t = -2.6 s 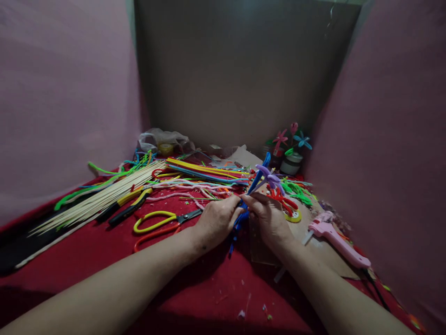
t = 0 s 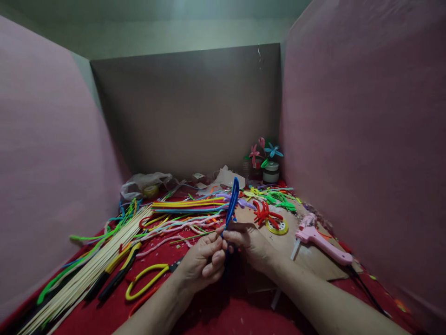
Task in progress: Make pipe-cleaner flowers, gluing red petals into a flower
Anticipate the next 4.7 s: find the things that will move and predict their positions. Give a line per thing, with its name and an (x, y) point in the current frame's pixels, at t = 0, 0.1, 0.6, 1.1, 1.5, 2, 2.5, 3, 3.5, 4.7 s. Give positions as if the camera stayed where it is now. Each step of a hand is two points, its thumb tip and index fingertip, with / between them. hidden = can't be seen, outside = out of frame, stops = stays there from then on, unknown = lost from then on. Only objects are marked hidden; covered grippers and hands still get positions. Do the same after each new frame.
left hand: (225, 239)/(226, 245) (226, 238)/(228, 246) (228, 238)/(230, 246) (221, 235)/(222, 243) (222, 242)/(225, 253) (228, 243)/(227, 245) (224, 240)/(230, 237) (220, 240)/(229, 233) (222, 239)/(228, 247) (222, 243)/(223, 252)
right hand: (225, 235)/(223, 244) (225, 234)/(223, 240) (226, 230)/(224, 240) (222, 230)/(217, 231) (223, 236)/(216, 240) (224, 234)/(220, 238) (220, 241)/(215, 237) (220, 240)/(215, 241) (220, 237)/(217, 247) (224, 237)/(217, 234)

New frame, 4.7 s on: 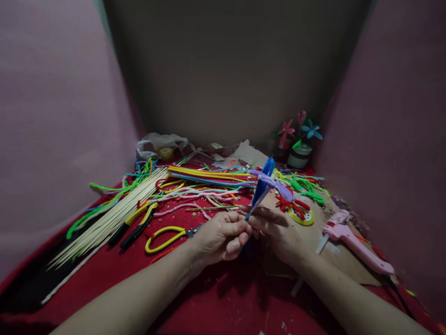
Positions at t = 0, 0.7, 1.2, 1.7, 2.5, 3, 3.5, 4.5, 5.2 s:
purple pipe-cleaner flower with blue leaf: (261, 190) (261, 189) (266, 193) (265, 192) (270, 193) (262, 191) (263, 190) (270, 197) (264, 191)
left hand: (249, 223)/(250, 232) (247, 221)/(252, 231) (247, 220)/(251, 220) (248, 219)/(249, 227) (252, 224)/(255, 232) (250, 221)/(250, 234) (250, 224)/(253, 229) (249, 221)/(248, 225) (249, 216)/(245, 225)

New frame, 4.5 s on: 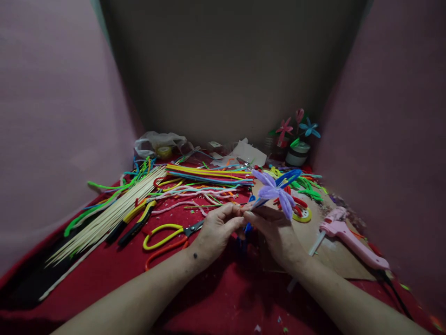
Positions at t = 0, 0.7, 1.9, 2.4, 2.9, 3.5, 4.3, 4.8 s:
purple pipe-cleaner flower with blue leaf: (267, 195) (260, 188) (265, 190) (260, 188) (264, 187) (267, 190) (265, 188) (264, 188)

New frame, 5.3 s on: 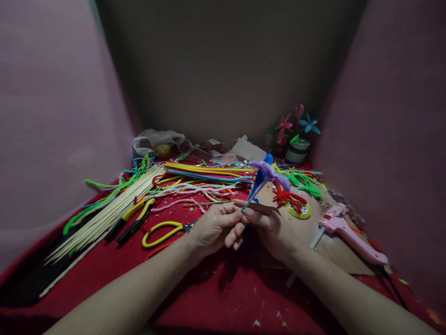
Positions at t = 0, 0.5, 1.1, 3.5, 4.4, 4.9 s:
right hand: (247, 212)/(236, 209) (248, 212)/(244, 215) (246, 210)/(241, 217) (246, 216)/(242, 213) (249, 208)/(244, 221) (246, 212)/(241, 218)

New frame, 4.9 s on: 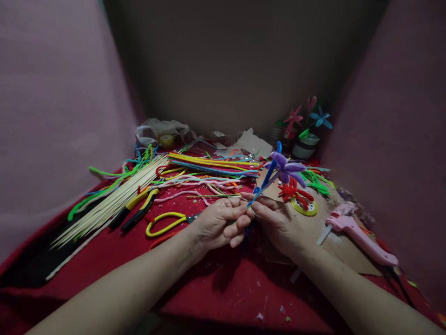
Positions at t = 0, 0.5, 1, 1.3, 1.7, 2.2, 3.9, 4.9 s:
purple pipe-cleaner flower with blue leaf: (273, 175) (278, 178) (277, 181) (262, 182) (252, 182) (239, 174) (231, 187) (231, 187)
scissors with yellow and red handles: (172, 225) (172, 225) (172, 225) (172, 225) (172, 225) (172, 225) hidden (208, 258)
left hand: (251, 206)/(253, 213) (251, 208)/(250, 217) (252, 209)/(253, 220) (255, 208)/(247, 205) (252, 207)/(250, 214) (245, 191)/(243, 202) unknown
right hand: (252, 206)/(247, 212) (252, 204)/(248, 211) (253, 207)/(248, 212) (247, 213)/(247, 224) (240, 215)/(240, 228) (250, 212)/(244, 228) (250, 213)/(246, 223) (252, 218)/(248, 223)

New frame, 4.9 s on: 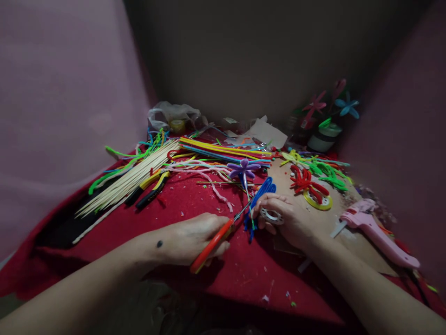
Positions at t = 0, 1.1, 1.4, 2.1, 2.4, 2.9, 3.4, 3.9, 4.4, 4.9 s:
scissors with yellow and red handles: (220, 237) (182, 202) stops
white thread spool: (271, 215) (279, 215) (279, 213) (275, 215) (275, 215) (282, 217) (276, 219) (279, 220) (278, 219) (280, 216)
left hand: (233, 250)/(228, 252) (268, 199)/(271, 197) (265, 203)/(270, 192) (260, 206)/(269, 207) (256, 200)/(262, 204) (269, 216)/(274, 220) (271, 213)/(266, 217) (271, 219)/(270, 221) (276, 213)/(272, 225) (275, 227)/(275, 227)
right hand: (262, 205)/(258, 210) (275, 206)/(269, 208) (277, 204)/(270, 205) (272, 206)/(265, 208) (274, 207)/(260, 198) (281, 198)/(262, 188) (277, 186)/(255, 191) (275, 184)/(253, 191) (273, 187)/(254, 191) (267, 194)/(258, 193)

